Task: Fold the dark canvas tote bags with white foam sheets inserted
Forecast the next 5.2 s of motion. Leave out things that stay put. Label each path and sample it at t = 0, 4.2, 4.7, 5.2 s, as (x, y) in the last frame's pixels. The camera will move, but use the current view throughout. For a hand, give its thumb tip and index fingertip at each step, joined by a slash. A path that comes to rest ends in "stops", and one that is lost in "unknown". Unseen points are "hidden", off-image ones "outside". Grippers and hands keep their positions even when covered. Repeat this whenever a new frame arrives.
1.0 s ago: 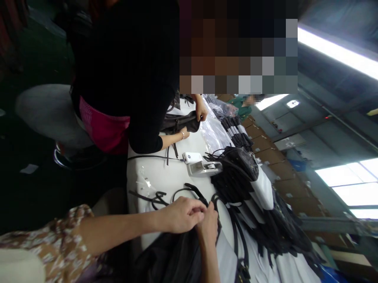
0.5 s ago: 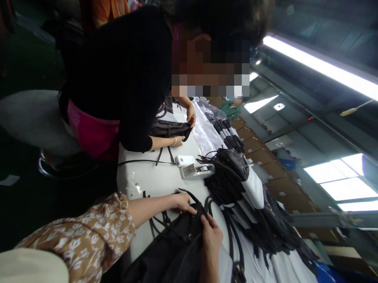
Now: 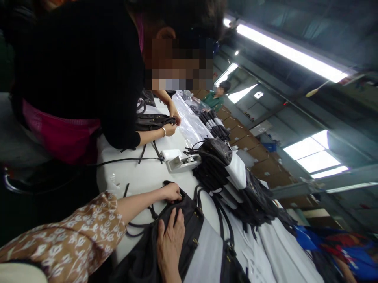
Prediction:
dark canvas tote bag with white foam band: (186, 248) hidden hidden outside
left hand: (183, 197)/(178, 199) outside outside (242, 277)/(237, 269)
right hand: (162, 221)/(174, 209) outside outside outside

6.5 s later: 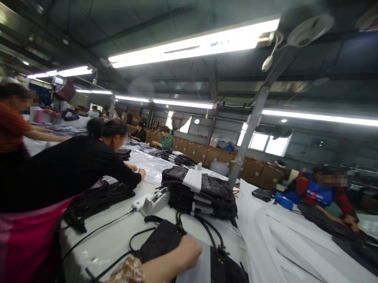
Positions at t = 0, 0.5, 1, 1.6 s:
dark canvas tote bag with white foam band: (189, 261) (193, 276) outside outside
left hand: (196, 258)/(194, 254) (193, 258)/(190, 253) (200, 268)/(197, 262) outside

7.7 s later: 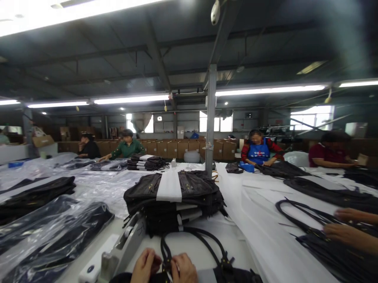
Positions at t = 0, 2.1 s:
left hand: (157, 248)/(157, 258) (150, 260)/(150, 251)
right hand: (174, 260)/(169, 263) (163, 281)/outside

